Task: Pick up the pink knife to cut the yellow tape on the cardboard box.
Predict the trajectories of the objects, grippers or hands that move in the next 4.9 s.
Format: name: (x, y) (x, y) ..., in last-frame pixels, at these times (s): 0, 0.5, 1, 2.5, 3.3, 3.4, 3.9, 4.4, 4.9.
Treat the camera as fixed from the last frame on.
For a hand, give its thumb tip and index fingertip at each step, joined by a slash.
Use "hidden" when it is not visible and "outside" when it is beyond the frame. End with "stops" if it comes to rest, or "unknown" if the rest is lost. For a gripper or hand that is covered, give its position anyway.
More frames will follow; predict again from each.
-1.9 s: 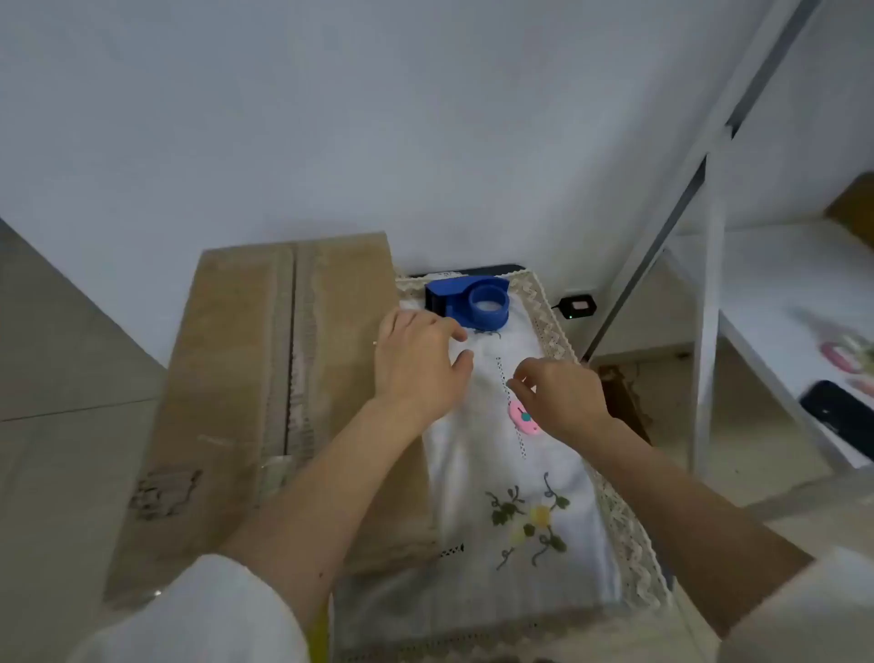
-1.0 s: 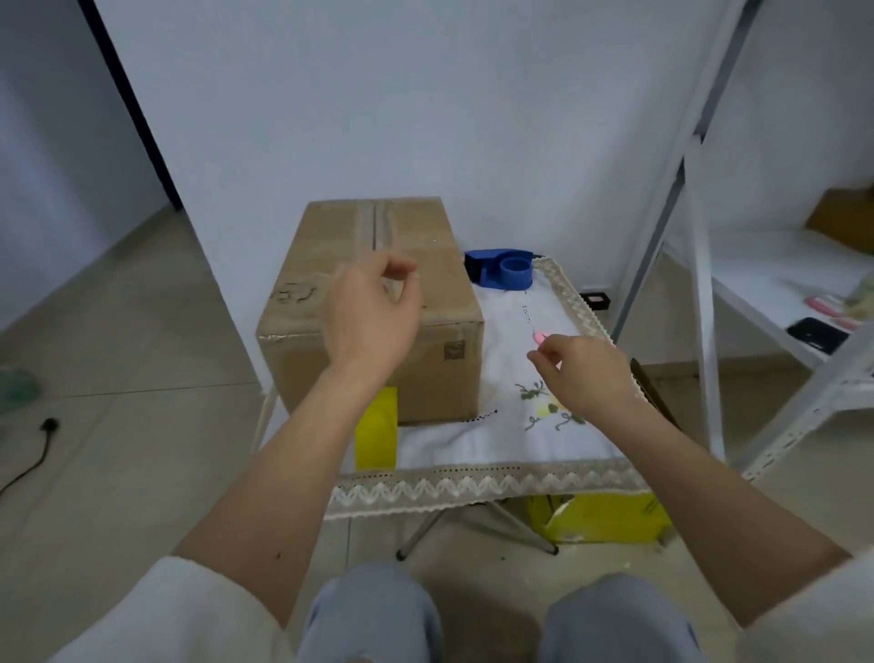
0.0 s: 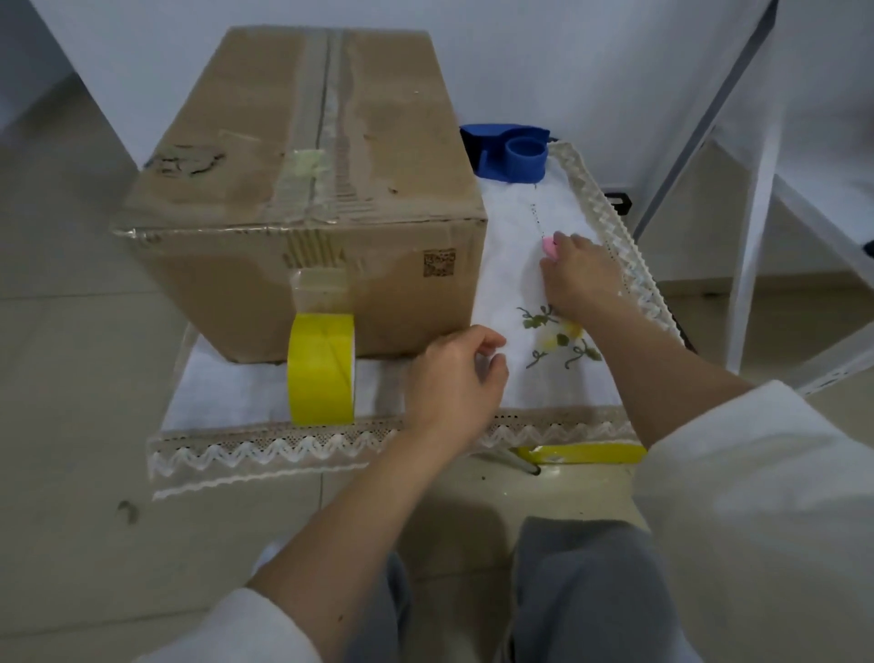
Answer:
small pink knife: (550, 247) (550, 250) (570, 193) (372, 298) (323, 298) (318, 298) (307, 299) (299, 305) (302, 305)
yellow tape roll: (322, 369) (322, 369) (322, 369) (335, 372) (346, 368) stops
left hand: (500, 353)/(504, 340) (502, 359)/(508, 348) (470, 311)/(481, 297) (307, 308)/(312, 313) (303, 312)/(309, 313) (305, 314)/(308, 315) (298, 315)/(311, 311) stops
right hand: (550, 256)/(557, 239) (552, 262)/(560, 237) (558, 202)/(571, 155) (365, 296)/(359, 282) (316, 296)/(320, 281) (312, 296)/(318, 282) (307, 298)/(315, 282) (305, 296)/(321, 291) (314, 296)/(323, 285)

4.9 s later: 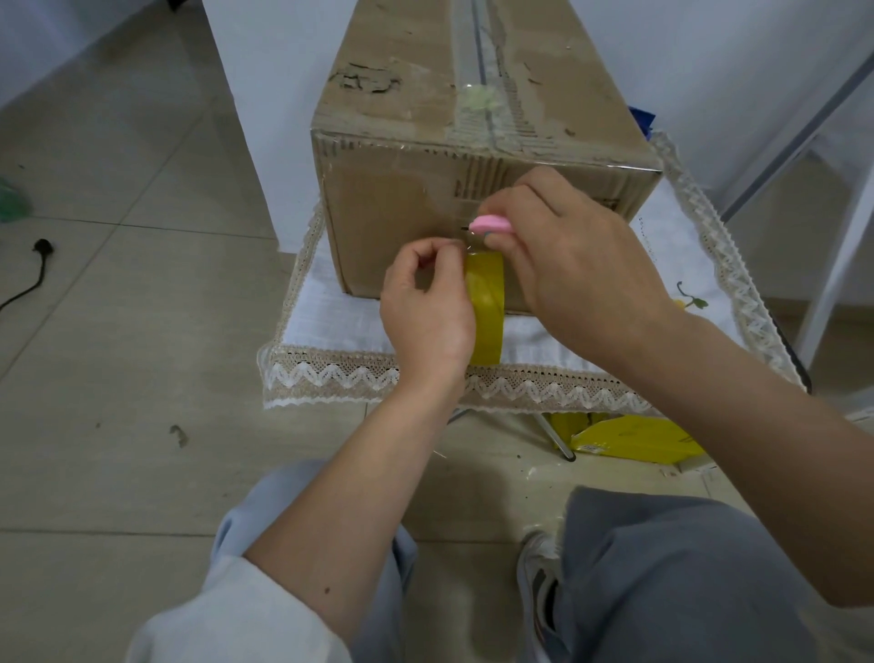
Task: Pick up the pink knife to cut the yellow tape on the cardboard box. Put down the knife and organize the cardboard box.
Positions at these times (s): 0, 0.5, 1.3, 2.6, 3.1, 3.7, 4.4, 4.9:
small pink knife: (492, 224) (497, 230) (505, 233) (678, 287) (631, 287) (655, 297) hidden hidden
yellow tape roll: (485, 308) (484, 308) (481, 306) (521, 337) (519, 313) (521, 327) (508, 338) (508, 338)
brown cardboard box: (478, 144) (478, 144) (478, 144) (478, 144) (478, 144) (478, 144) (478, 144) (482, 126)
left hand: (449, 246)/(463, 246) (464, 241)/(467, 246) (487, 248)/(467, 241) (543, 293)/(523, 259) (542, 274)/(522, 240) (563, 330)/(559, 309) (477, 273)/(455, 264) (415, 239)/(346, 197)
right hand: (494, 220)/(493, 214) (499, 229)/(497, 219) (507, 228)/(509, 225) (666, 282)/(662, 271) (634, 287)/(630, 273) (563, 290)/(553, 316) (572, 280)/(569, 287) (576, 251)/(595, 218)

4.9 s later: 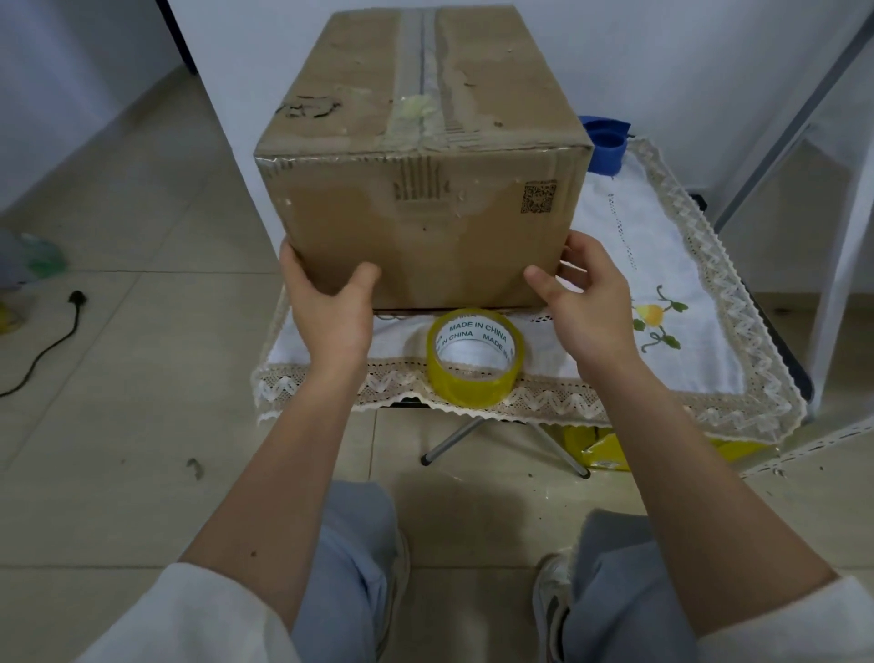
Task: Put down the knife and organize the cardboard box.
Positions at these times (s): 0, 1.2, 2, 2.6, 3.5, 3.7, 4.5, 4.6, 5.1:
brown cardboard box: (425, 157) (429, 149) (426, 160) (426, 163) (424, 164) (424, 166) (423, 156) (423, 158) (438, 190)
left hand: (373, 268)/(309, 234) (417, 148)/(432, 126) (422, 188)/(419, 141) (424, 227)/(418, 143) (426, 208)/(423, 145) (423, 190)/(423, 142) (423, 196)/(417, 138) (423, 196)/(418, 141) (429, 204)/(439, 161)
right hand: (533, 267)/(551, 233) (456, 141)/(442, 117) (449, 189)/(453, 134) (447, 236)/(452, 139) (435, 194)/(452, 139) (447, 181)/(453, 137) (436, 182)/(437, 143) (438, 179)/(440, 150) (519, 192)/(502, 181)

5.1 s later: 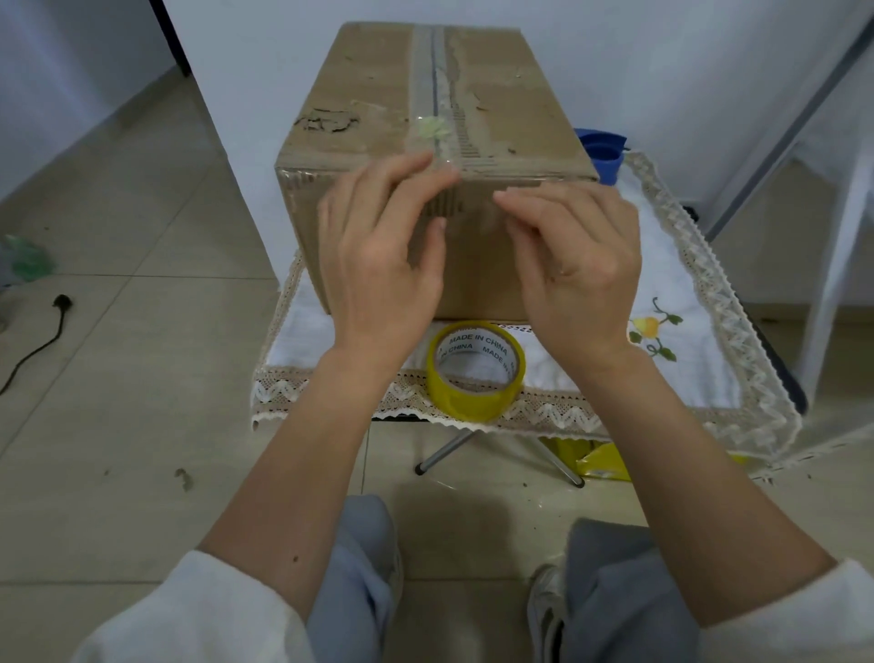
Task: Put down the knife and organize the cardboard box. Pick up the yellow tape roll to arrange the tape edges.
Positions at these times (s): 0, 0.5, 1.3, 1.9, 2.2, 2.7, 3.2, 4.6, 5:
yellow tape roll: (475, 370) (492, 381) (511, 336) (514, 332) (511, 335) (508, 329) (510, 329) (507, 328) (505, 317)
left hand: (434, 217)/(445, 175) (526, 347)/(516, 330) (535, 366)/(517, 358) (527, 355)/(518, 345) (527, 340)/(518, 339) (530, 321)/(516, 328) (529, 314)/(519, 322) (521, 321)/(509, 307) (529, 309)/(513, 320)
right hand: (525, 207)/(508, 196) (532, 305)/(524, 292) (584, 315)/(554, 297) (549, 309)/(548, 306) (549, 310)/(553, 311) (556, 302)/(558, 304) (561, 296)/(558, 298) (552, 302)/(551, 299) (555, 300)/(561, 305)

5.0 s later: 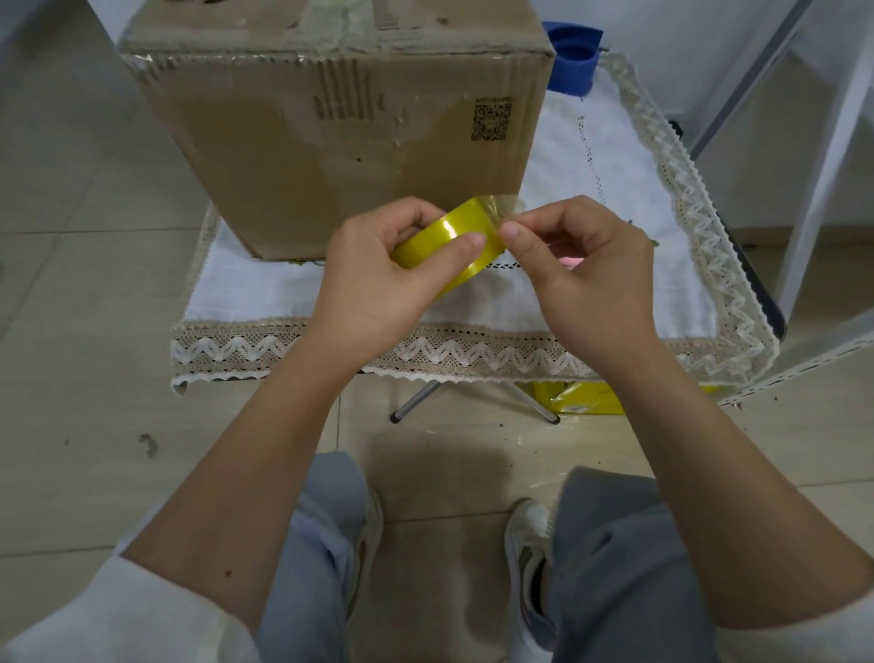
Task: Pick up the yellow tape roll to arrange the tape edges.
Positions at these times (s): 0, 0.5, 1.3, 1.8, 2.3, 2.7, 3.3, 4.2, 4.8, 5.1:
yellow tape roll: (449, 247) (444, 257) (439, 273) (457, 287) stops
left hand: (476, 235)/(457, 250) (473, 235)/(439, 260) (455, 209)/(441, 164) (448, 198)/(453, 189) (460, 203)/(445, 172) (463, 220)/(445, 175) (459, 228)/(451, 175) (456, 230)/(443, 174) (454, 227)/(452, 208) (456, 222)/(455, 210)
right hand: (507, 223)/(511, 227) (507, 222)/(515, 229) (484, 216)/(479, 215) (495, 200)/(502, 184) (476, 219)/(484, 178) (478, 214)/(507, 148) (488, 218)/(492, 188) (489, 222)/(493, 195) (488, 220)/(488, 218) (487, 224)/(487, 221)

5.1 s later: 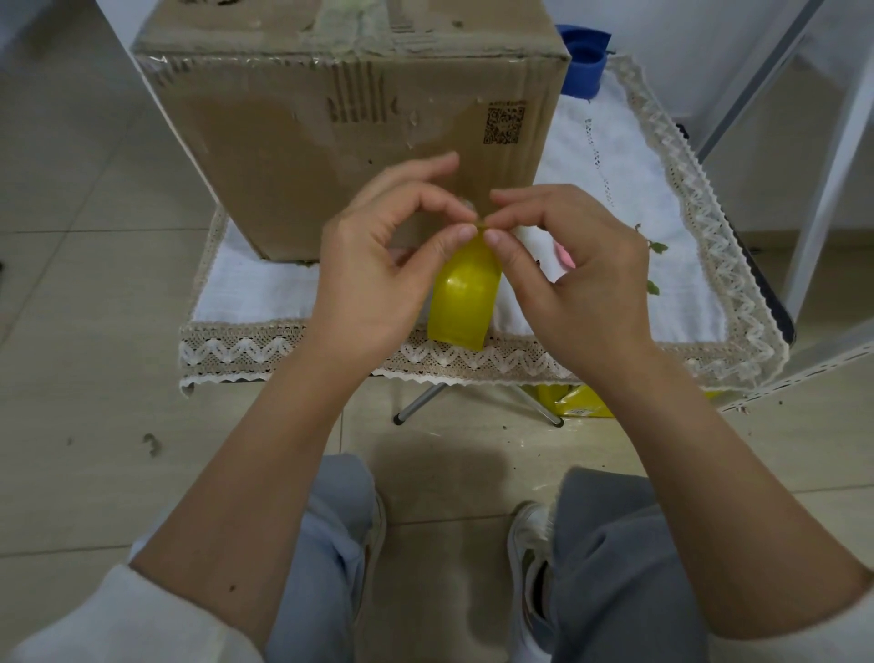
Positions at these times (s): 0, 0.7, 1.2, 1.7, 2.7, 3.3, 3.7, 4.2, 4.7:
yellow tape roll: (464, 291) (465, 290) (470, 271) (466, 271) (472, 264) (486, 251) (503, 247) (559, 230) (620, 217)
left hand: (468, 225)/(467, 214) (469, 224)/(470, 215) (480, 254)/(470, 228) (482, 252)/(470, 214) (494, 253)/(482, 206) (494, 246)/(477, 190) (504, 246)/(492, 192) (550, 235)/(540, 184) (605, 214)/(587, 179)
right hand: (500, 227)/(498, 225) (500, 227)/(496, 225) (505, 223)/(504, 190) (500, 225)/(491, 222) (510, 223)/(503, 226) (519, 207)/(517, 208) (561, 179)/(507, 223) (573, 201)/(553, 201) (643, 168)/(622, 213)

